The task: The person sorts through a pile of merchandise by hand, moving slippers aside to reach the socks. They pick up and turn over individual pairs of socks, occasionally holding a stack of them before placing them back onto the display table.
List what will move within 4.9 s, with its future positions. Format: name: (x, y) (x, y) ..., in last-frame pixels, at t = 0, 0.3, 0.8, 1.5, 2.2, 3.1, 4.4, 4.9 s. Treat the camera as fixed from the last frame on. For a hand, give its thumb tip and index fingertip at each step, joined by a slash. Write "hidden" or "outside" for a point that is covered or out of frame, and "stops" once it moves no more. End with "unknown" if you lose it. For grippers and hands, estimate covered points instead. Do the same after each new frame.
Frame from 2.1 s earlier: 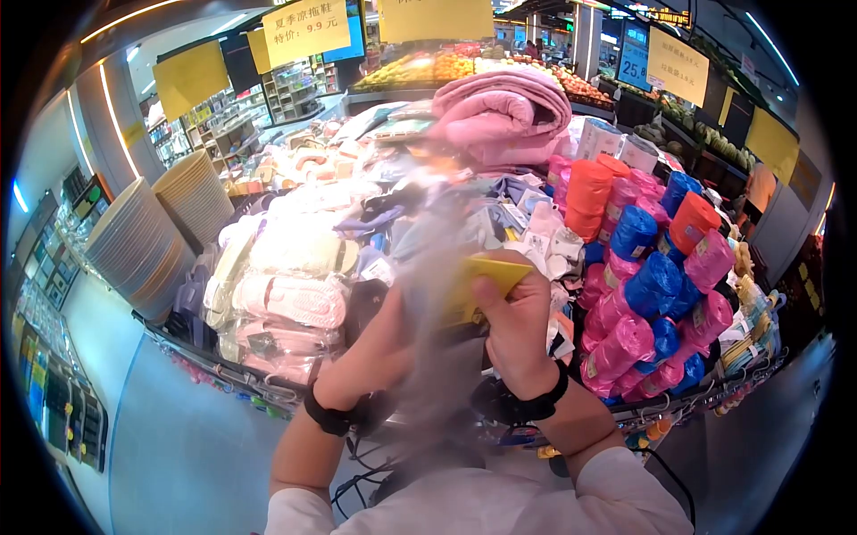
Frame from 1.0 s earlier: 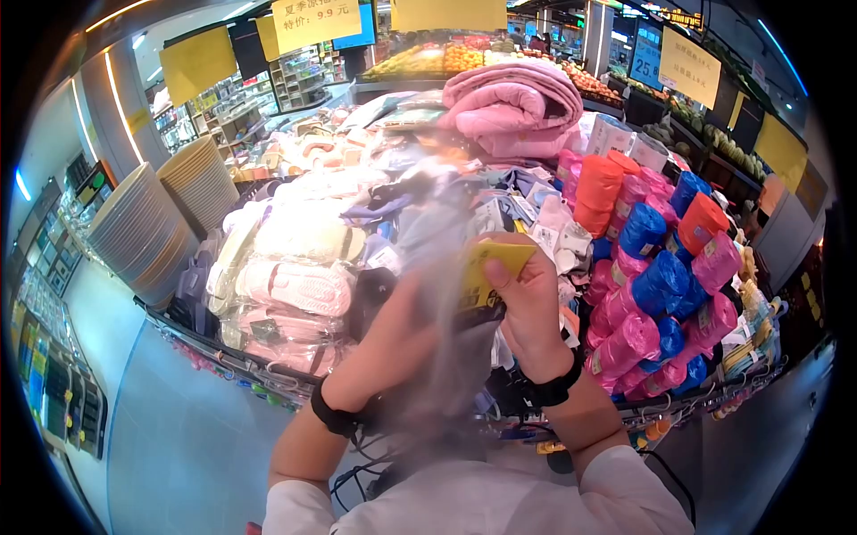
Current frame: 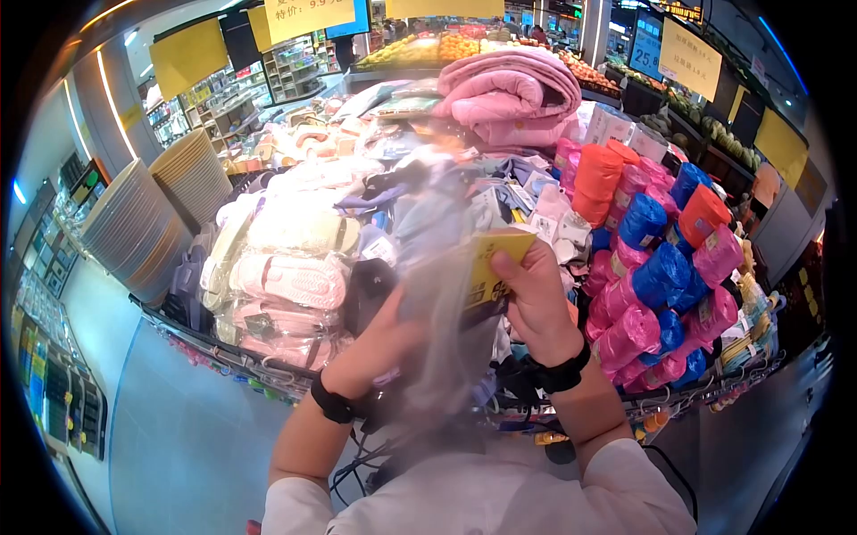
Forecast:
gray sock bundle with yellow label: (453, 310) (452, 313) (438, 305) (450, 272) (470, 268) (492, 296) (377, 330) (328, 335)
left hand: (435, 328)/(437, 269) (443, 324)/(442, 273) (426, 306)/(418, 260) (459, 305)/(455, 254) (455, 329)/(446, 290) (422, 365)/(401, 307) (352, 362)/(351, 339) (283, 333)/(277, 310)
right hand: (489, 254)/(479, 241) (484, 266)/(480, 248) (455, 303)/(450, 289) (454, 253)/(462, 224) (508, 193)/(505, 174) (514, 265)/(533, 237) (398, 293)/(402, 283) (374, 330)/(377, 314)

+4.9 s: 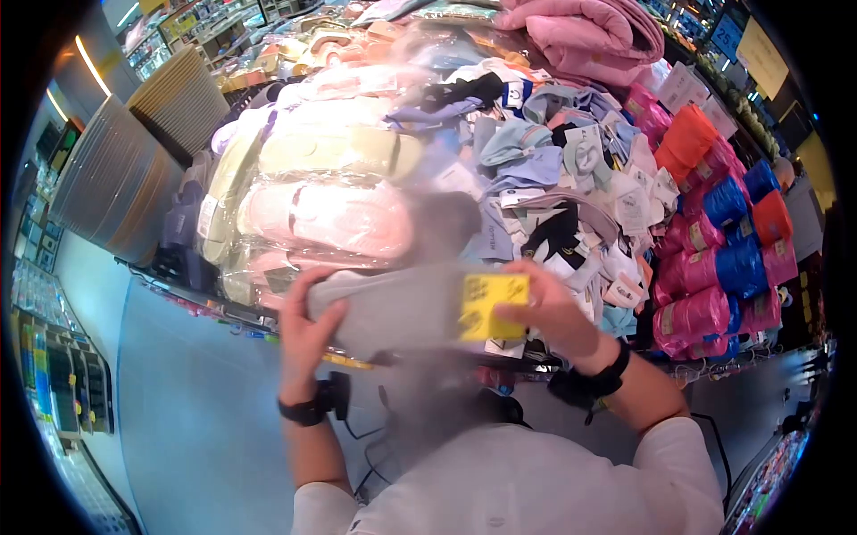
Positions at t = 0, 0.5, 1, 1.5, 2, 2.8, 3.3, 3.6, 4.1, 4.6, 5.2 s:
gray sock bundle with yellow label: (415, 308) (451, 318) (464, 319) (457, 317) (458, 320) (445, 319) stops
stack of mostly white socks: hidden hidden hidden hidden hidden (585, 310) (602, 320) (650, 320) (715, 346) (656, 390) (663, 367)
mauve-gray sock pair: (562, 203) (562, 203) (562, 203) (562, 203) (562, 203) (562, 203) (562, 203) (562, 203) (562, 203) (561, 200) (655, 250)
left hand: (342, 307)/(330, 273) (400, 306)/(395, 287) (412, 311)/(408, 281) (442, 356)/(448, 339) (422, 346)/(413, 343) (560, 327)/(551, 323) (591, 333)/(603, 307) (630, 333)/(645, 315) (598, 320)/(598, 315) (521, 220)/(525, 199) (649, 252)/(648, 231)
right hand: (499, 308)/(493, 281) (502, 319)/(497, 311) (515, 339)/(522, 312) (506, 371)/(511, 337) (512, 381)/(516, 344) (607, 370)/(607, 351) (610, 350)/(606, 316) (659, 336)/(668, 302) (728, 359)/(734, 351) (671, 380)/(673, 370) (667, 367)/(671, 351)

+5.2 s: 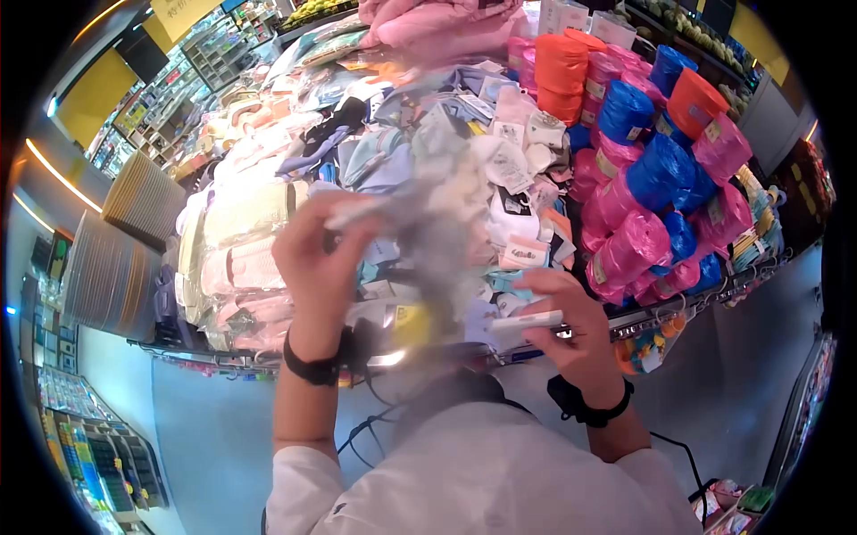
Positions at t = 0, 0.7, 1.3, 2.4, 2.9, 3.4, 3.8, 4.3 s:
stack of mostly white socks: (520, 328) (471, 317) (500, 334) (513, 335) (455, 328) (466, 341) (530, 317) (540, 328)
mauve-gray sock pair: (402, 211) (433, 304) hidden hidden hidden hidden hidden hidden
dark navy sock pair: hidden hidden hidden (400, 240) (430, 288) (476, 289) (505, 289) (502, 316)
left hand: (373, 220)/(363, 202) (434, 306)/(445, 308) (491, 346)/(489, 303) (369, 209)/(366, 209) (447, 286)/(443, 249) (441, 327)/(446, 303) (475, 370)/(487, 333) (513, 356)/(515, 302)
right hand: (530, 327)/(523, 308) (483, 324)/(491, 296) (517, 311)/(513, 293) (513, 333)/(517, 320) (462, 329)/(459, 297) (473, 319)/(468, 294) (587, 264)/(578, 244) (562, 331)/(597, 272)

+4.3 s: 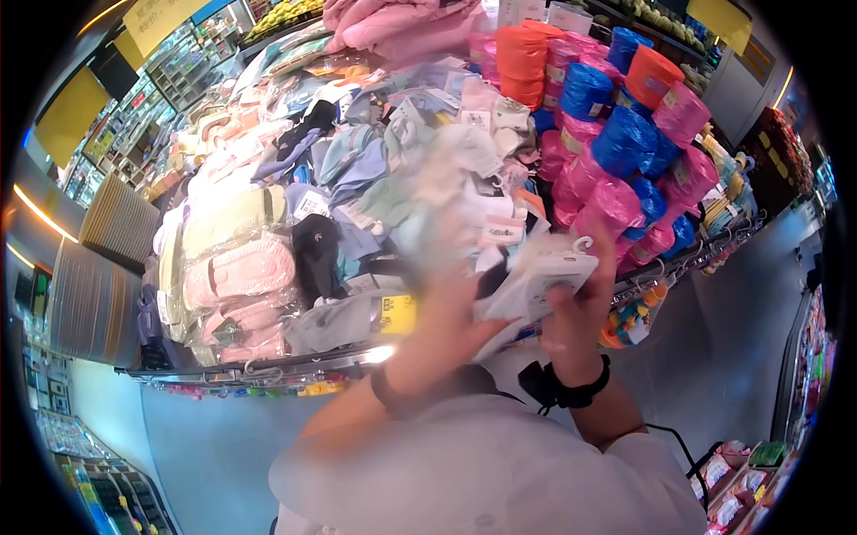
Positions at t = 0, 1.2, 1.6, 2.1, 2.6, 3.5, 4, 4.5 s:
stack of mostly white socks: (529, 288) (484, 302) (447, 292) (450, 272) (504, 259) (501, 270) (537, 274) (586, 301)
dark navy sock pair: (490, 281) (450, 298) hidden hidden hidden hidden (516, 256) hidden
left hand: (505, 323)/(500, 269) (359, 216)/(362, 205) (338, 205)/(340, 192) (423, 222)/(434, 211) (503, 291)/(502, 246) (484, 314)/(456, 252) (472, 323)/(474, 308) (486, 171)/(505, 143)
right hand: (551, 280)/(575, 224) (483, 305)/(484, 267) (441, 299)/(435, 256) (450, 274)/(443, 232) (495, 272)/(504, 230) (499, 296)/(502, 254) (574, 251)/(574, 222) (587, 303)/(593, 269)

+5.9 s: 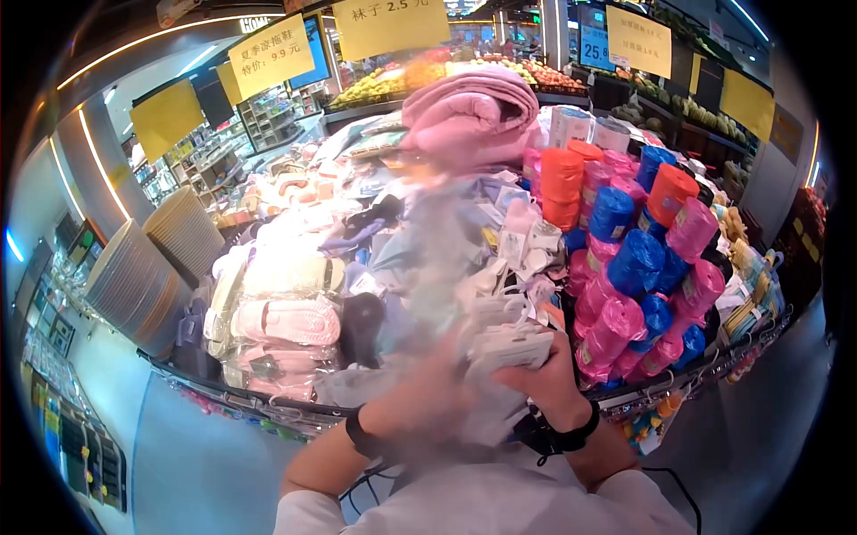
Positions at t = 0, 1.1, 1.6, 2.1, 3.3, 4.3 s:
stack of mostly white socks: (493, 368) (513, 355) (585, 332) (560, 375) (511, 378) (549, 368)
cream sock pair: hidden hidden hidden hidden (482, 324) (565, 297)
left hand: (483, 390)/(482, 323) (496, 401)/(502, 373) (493, 397)/(490, 339) (502, 409)/(511, 381) (471, 314)/(479, 308) (481, 381)/(496, 369)
right hand: (490, 380)/(490, 335) (518, 350)/(527, 314) (576, 331)/(609, 309) (565, 369)/(587, 341) (505, 388)/(514, 339) (598, 341)/(594, 308)

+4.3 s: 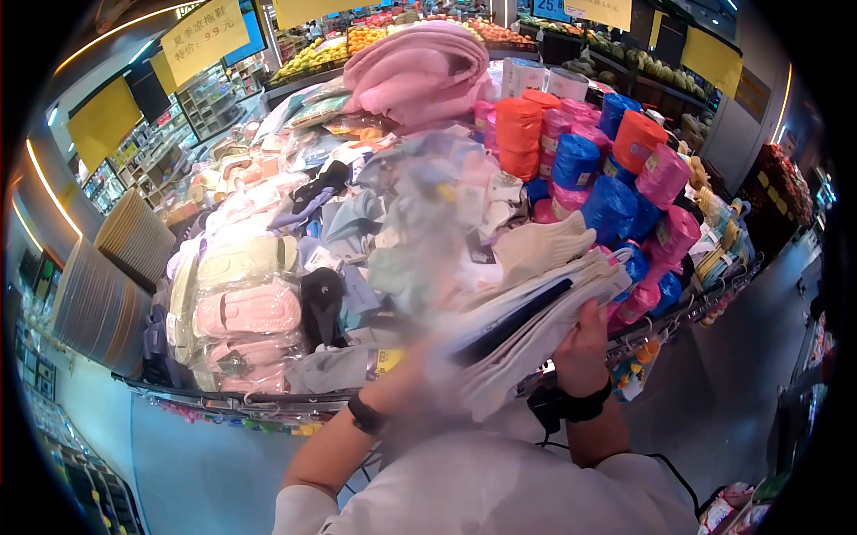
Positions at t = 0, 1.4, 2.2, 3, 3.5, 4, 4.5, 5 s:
stack of mostly white socks: (529, 328) (461, 368) (472, 351) (507, 320) (553, 262) (492, 342) (433, 390) (406, 415)
dark navy sock pair: (516, 321) hidden hidden hidden hidden (458, 354) (404, 400) (397, 435)
cream sock pair: (538, 250) (450, 305) (466, 295) (510, 257) (543, 219) (486, 316) (412, 377) (372, 366)
left hand: (457, 349)/(471, 333) (446, 320)/(443, 309) (474, 381)/(465, 324) (482, 373)/(479, 330) (449, 349)/(434, 299) (475, 394)/(463, 328) (401, 391)/(399, 374) (349, 364)/(342, 360)
right hand: (583, 296)/(573, 260) (455, 387)/(447, 318) (476, 359)/(485, 298) (510, 302)/(526, 265) (549, 262)/(573, 219) (482, 369)/(491, 302) (443, 399)/(436, 362) (457, 414)/(439, 425)

